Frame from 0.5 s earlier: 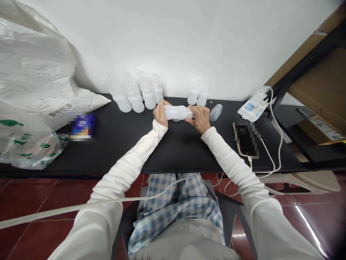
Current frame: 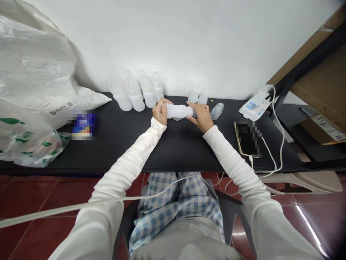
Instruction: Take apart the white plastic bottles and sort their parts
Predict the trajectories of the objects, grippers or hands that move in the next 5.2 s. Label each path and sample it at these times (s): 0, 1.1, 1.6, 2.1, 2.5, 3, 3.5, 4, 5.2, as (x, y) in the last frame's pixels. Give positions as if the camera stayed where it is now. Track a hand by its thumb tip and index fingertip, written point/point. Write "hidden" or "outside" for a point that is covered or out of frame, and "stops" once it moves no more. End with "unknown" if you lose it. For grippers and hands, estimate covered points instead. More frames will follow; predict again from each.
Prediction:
white plastic bottle body: (176, 111) (176, 110) (174, 111) (172, 97) (173, 95) (186, 93) stops
translucent screw ring: (190, 111) (190, 111) (189, 113) (191, 110) (196, 105) (206, 105) (189, 110) (183, 115) (182, 116)
clear pointed nozzle: hidden hidden (193, 114) (196, 113) (200, 108) (210, 106) (193, 110) (188, 116) (194, 118)
left hand: (162, 104)/(171, 105) (164, 97)/(171, 106) (162, 99)/(169, 104) (160, 94)/(164, 98) (178, 104)/(171, 94) (187, 105)/(182, 94) (190, 108)/(192, 102) (186, 108)/(183, 115) (164, 110)/(163, 109)
right hand: (184, 117)/(186, 103) (191, 113)/(186, 112) (185, 116)/(185, 108) (188, 112)/(191, 105) (194, 107)/(198, 98) (203, 102)/(207, 100) (192, 108)/(193, 107) (184, 117)/(186, 115) (192, 116)/(192, 115)

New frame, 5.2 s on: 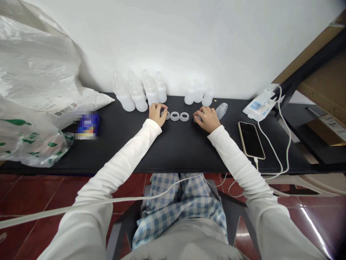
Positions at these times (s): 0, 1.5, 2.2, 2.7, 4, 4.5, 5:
white plastic bottle body: (126, 100) (180, 115) (172, 120) (169, 118) (166, 112) (167, 113) (178, 117)
clear dome cap: (118, 82) (203, 116) (194, 119) (192, 117) (229, 97) (223, 104) (223, 105)
translucent screw ring: hidden (195, 116) (185, 119) (184, 117) (177, 108) (179, 110) (190, 117)
left hand: (167, 111)/(166, 109) (181, 119)/(182, 114) (169, 111)/(172, 114) (166, 103)/(170, 112) (156, 101)/(162, 108) (158, 103)/(164, 109) (172, 117)/(177, 113)
right hand: (195, 116)/(195, 115) (202, 109)/(197, 116) (185, 126)/(186, 114) (188, 122)/(185, 123) (222, 98)/(229, 88) (217, 103)/(227, 96) (188, 115)/(186, 112)

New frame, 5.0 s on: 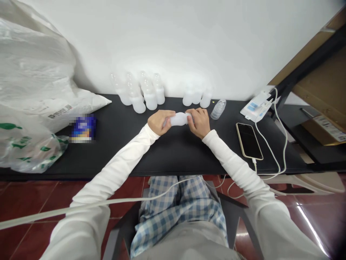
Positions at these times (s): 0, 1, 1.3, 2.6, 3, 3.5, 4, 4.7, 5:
white plastic bottle body: (176, 119) (187, 124) (176, 115) (180, 95) (179, 94) (186, 95) stops
translucent screw ring: (188, 118) (202, 121) (189, 111) (209, 102) (211, 102) (210, 101) (187, 114) (186, 121) (182, 126)
clear pointed nozzle: hidden hidden (195, 110) (215, 105) (217, 105) (215, 101) (193, 116) (191, 121) (207, 113)
left hand: (171, 119)/(175, 115) (184, 115)/(186, 121) (167, 103)/(169, 113) (182, 98)/(177, 96) (182, 100)/(176, 96) (184, 103)/(181, 95) (186, 110)/(189, 110) (187, 113)/(183, 120) (185, 128)/(180, 121)
right hand: (186, 117)/(184, 113) (196, 123)/(197, 115) (194, 116)/(189, 113) (206, 105)/(213, 97) (207, 104)/(215, 96) (204, 105)/(212, 95) (188, 118)/(190, 114) (195, 120)/(191, 119) (206, 117)/(205, 111)

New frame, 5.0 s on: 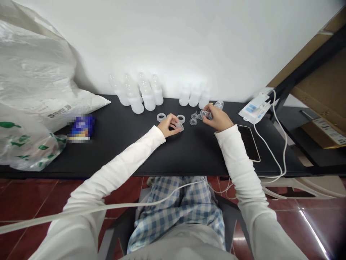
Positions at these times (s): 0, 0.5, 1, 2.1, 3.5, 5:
white plastic bottle body: (136, 103) (136, 103) (136, 103) (161, 108) (173, 113) (189, 100)
clear dome cap: (130, 84) (130, 84) (130, 84) (182, 101) (194, 115) (216, 108)
translucent screw ring: (181, 118) (181, 118) (177, 119) (180, 111) stops
translucent screw ring: (179, 126) (179, 127) (172, 127) (168, 126) stops
translucent screw ring: hidden hidden hidden (175, 103) (186, 114) (209, 105)
clear pointed nozzle: (204, 114) (201, 121) stops
left hand: (182, 129)/(177, 122) (182, 128)/(184, 120) (173, 126)/(180, 123) (162, 114)/(157, 103) (163, 101)/(165, 110) (189, 111)/(185, 99)
right hand: (204, 119)/(203, 112) (202, 122)/(201, 118) (200, 115)/(198, 115) (203, 110)/(197, 104) (188, 119)/(187, 116) (206, 106)/(218, 98)

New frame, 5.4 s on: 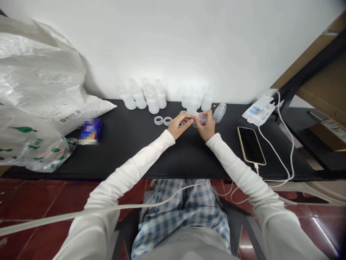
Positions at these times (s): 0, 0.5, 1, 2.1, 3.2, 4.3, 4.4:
clear dome cap: (203, 119) (199, 122) (196, 125) (193, 120) (223, 121) (218, 118) (218, 118)
translucent screw ring: (183, 113) (183, 113) (183, 113) (183, 113) (183, 113) (175, 120) (174, 120)
translucent screw ring: (196, 118) (190, 121) (187, 124) (185, 118) (166, 111) (166, 108) (169, 110)
clear pointed nozzle: hidden hidden hidden (190, 120) (172, 110) (172, 106) (174, 108)
left hand: (193, 119)/(193, 119) (190, 119)/(184, 124) (190, 120)/(182, 124) (187, 114)/(181, 118) (164, 102)/(160, 112) (165, 104)/(159, 107) (170, 107)/(163, 106)
right hand: (194, 116)/(200, 116) (192, 118)/(195, 123) (185, 127)/(190, 124) (185, 127)/(188, 114) (217, 124)/(224, 117) (183, 122)/(177, 117) (182, 118)/(179, 114)

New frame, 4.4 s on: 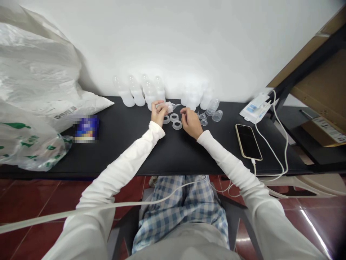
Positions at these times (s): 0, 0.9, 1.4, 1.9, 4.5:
white plastic bottle: (151, 97) (151, 97) (151, 97) (151, 97) (183, 118)
translucent screw ring: (169, 107) (168, 112) (164, 111) hidden (158, 114)
translucent screw ring: hidden hidden hidden (154, 117) (144, 116)
clear pointed nozzle: (175, 105) (188, 114) (211, 119) stops
left hand: (170, 104)/(163, 103) (168, 102)/(166, 109) (165, 112)/(164, 108) (179, 119)/(177, 110) (185, 123)/(181, 110)
right hand: (182, 116)/(179, 111) (188, 116)/(187, 117) (211, 120)/(211, 118) (211, 107)/(213, 110) (191, 108)/(191, 124)

